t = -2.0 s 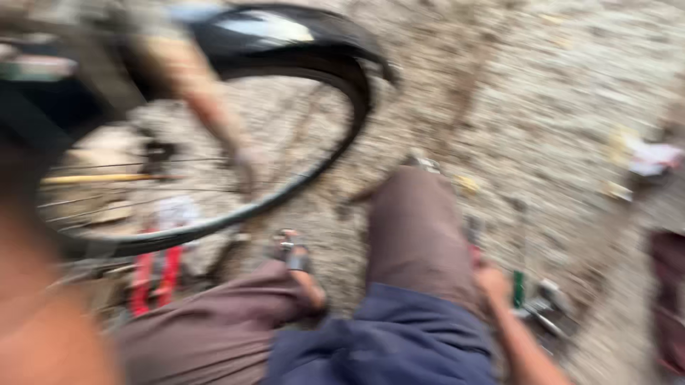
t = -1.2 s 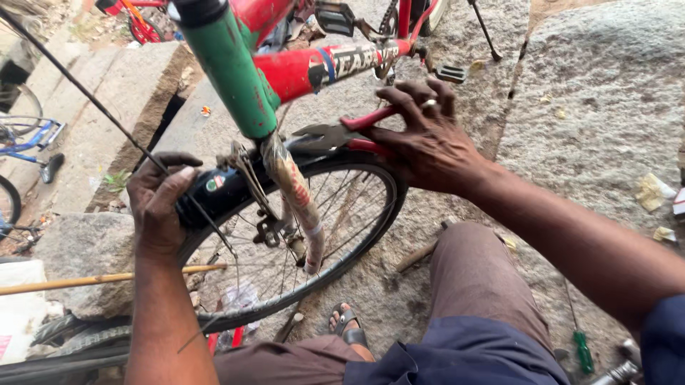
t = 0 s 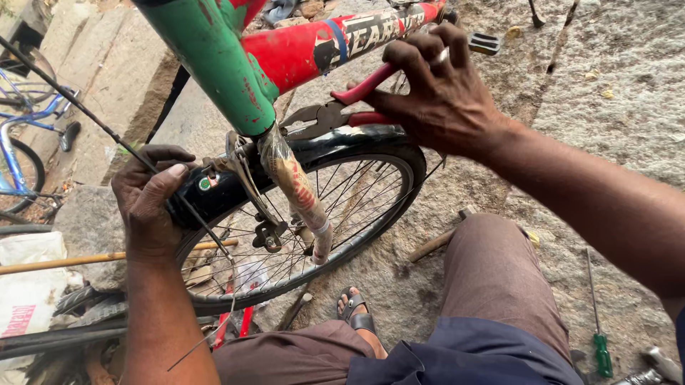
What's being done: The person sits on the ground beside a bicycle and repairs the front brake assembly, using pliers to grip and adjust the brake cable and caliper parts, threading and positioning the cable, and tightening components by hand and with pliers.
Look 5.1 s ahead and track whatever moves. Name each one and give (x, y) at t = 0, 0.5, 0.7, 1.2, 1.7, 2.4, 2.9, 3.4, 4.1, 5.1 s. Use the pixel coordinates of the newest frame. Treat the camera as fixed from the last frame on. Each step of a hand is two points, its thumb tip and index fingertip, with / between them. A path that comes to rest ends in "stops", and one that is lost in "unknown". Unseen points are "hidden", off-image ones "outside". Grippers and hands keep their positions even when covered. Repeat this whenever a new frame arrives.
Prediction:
red-handled pliers: (345, 109) (353, 122) (346, 112) (409, 220) (381, 167) (348, 107) (366, 122) (350, 111) (349, 106) (354, 109)
red and green bicycle: (263, 135) (266, 137) (264, 135) (266, 130) (268, 129) (270, 137) (268, 154) (270, 137) stops
black brake cable: (161, 178) (160, 182) (159, 181) (162, 180) (157, 185) (155, 193) (158, 213) (158, 195) (158, 197) (159, 191)
left hand: (178, 170)/(184, 153) (173, 169)/(182, 157) (171, 172)/(179, 161) (169, 169)/(183, 168) (160, 168)/(183, 172) (156, 174)/(186, 177) (154, 182)/(185, 187) (158, 172)/(188, 177) stops
right hand: (372, 121)/(381, 96) (384, 142)/(368, 118) (375, 127)/(390, 100) (438, 226)/(447, 221) (416, 195)/(412, 175) (374, 124)/(365, 97) (398, 152)/(397, 134) (383, 114)/(368, 86) (378, 95)/(366, 66) (383, 125)/(376, 93)

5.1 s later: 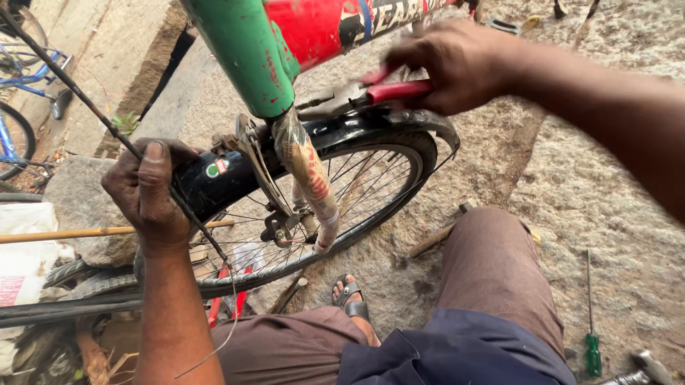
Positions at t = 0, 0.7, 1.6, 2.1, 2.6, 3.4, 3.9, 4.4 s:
red-handled pliers: (364, 94) (361, 92) (362, 88) (391, 111) (369, 180) (378, 161) (407, 168) (407, 179)
red and green bicycle: (278, 118) (278, 119) (278, 118) (285, 110) (293, 110) (293, 107) (247, 127) (219, 140)
black brake cable: (152, 171) (154, 174) (154, 176) (160, 169) (184, 161) (185, 150) (194, 92) (201, 116)
left hand: (153, 151)/(189, 159) (152, 149)/(187, 159) (150, 151)/(185, 156) (158, 143)/(195, 153) (180, 142)/(203, 161) (185, 135)/(216, 158) (205, 147)/(234, 154) (210, 154)/(227, 152)
right hand: (393, 114)/(388, 77) (389, 104)/(381, 52) (374, 100)/(380, 50) (401, 154)/(374, 91) (359, 209)/(366, 132) (373, 211)/(377, 132) (379, 195)/(407, 165) (385, 189)/(403, 126)

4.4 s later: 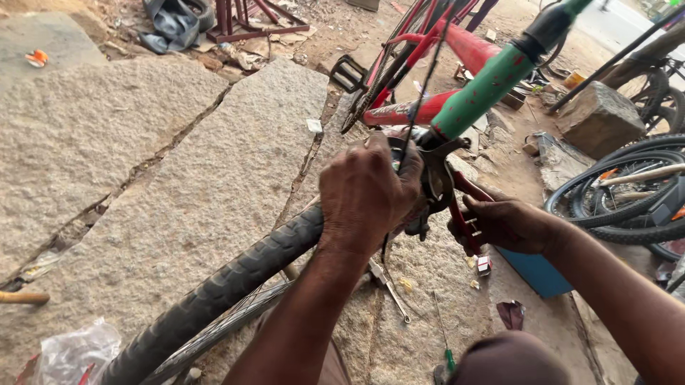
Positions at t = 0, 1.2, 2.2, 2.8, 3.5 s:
red-handled pliers: (462, 201) (469, 179) (417, 243) (376, 300) (376, 344)
black brake cable: (413, 123) (409, 125) (392, 122) (390, 136) (393, 126)
left hand: (416, 150)/(384, 156) (411, 164)/(378, 161) (409, 149)/(369, 142) (398, 157)/(386, 161) (402, 164)/(387, 162)
right hand: (465, 202)/(443, 175) (481, 193)/(464, 212) (424, 253)/(405, 245) (366, 297)/(366, 305) (386, 349)/(388, 341)

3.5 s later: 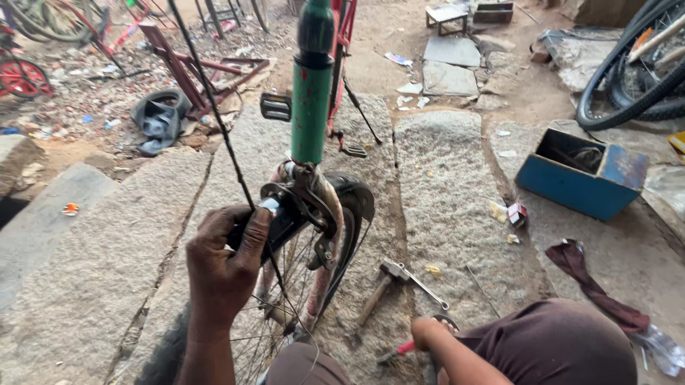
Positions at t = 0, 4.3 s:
black brake cable: (242, 184) (367, 167)
right hand: (411, 352)/(413, 343) (422, 284)/(412, 281)

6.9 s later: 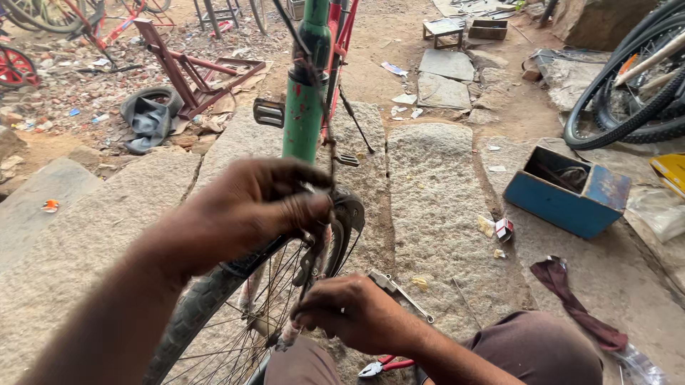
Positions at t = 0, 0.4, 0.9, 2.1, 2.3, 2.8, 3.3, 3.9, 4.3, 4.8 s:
black brake cable: (330, 160) (302, 164) (395, 186) (403, 103) (383, 99) (348, 89) (327, 95) (318, 108) (325, 108) (354, 125)
left hand: (327, 199)/(338, 191) (327, 223)/(337, 229) (273, 189)/(284, 180) (309, 189)/(310, 166) (301, 181)/(306, 165) (298, 194)/(308, 158) (294, 197)/(305, 154) (287, 199)/(298, 153) (308, 203)/(299, 205) (318, 268)/(319, 260)
right hand: (301, 322)/(298, 320) (304, 317)/(298, 317) (373, 203)/(371, 194) (344, 114)/(346, 107) (321, 107)/(322, 97) (281, 103)/(272, 93) (258, 113)/(249, 104) (255, 124)/(242, 114) (284, 138)/(281, 132) (304, 145)/(304, 126)

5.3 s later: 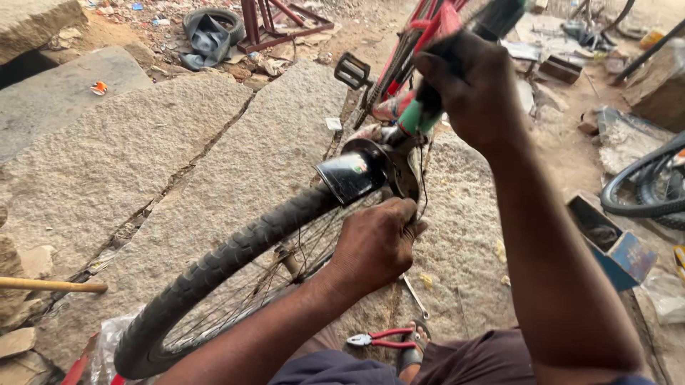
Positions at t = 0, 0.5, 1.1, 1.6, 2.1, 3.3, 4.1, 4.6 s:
red and green bicycle: (405, 135) (405, 135) (405, 135) (405, 135) (405, 135) (406, 133) (391, 134) (400, 131)
black brake cable: (439, 64) (421, 136) (420, 134) (425, 140) (417, 127) (424, 132) stops
left hand: (409, 230)/(405, 231) (394, 231)/(405, 220) (428, 78)/(433, 71) (451, 103)/(441, 105) (386, 226)/(379, 218) (372, 249)/(327, 212) (342, 246)/(316, 219) (355, 214)/(329, 189)
right hand: (419, 58)/(419, 64) (430, 112)/(436, 118) (425, 180)/(423, 175) (423, 185)/(418, 178) (418, 213)/(416, 203) (377, 280)/(370, 270) (387, 244)/(385, 200) (399, 234)/(387, 199)

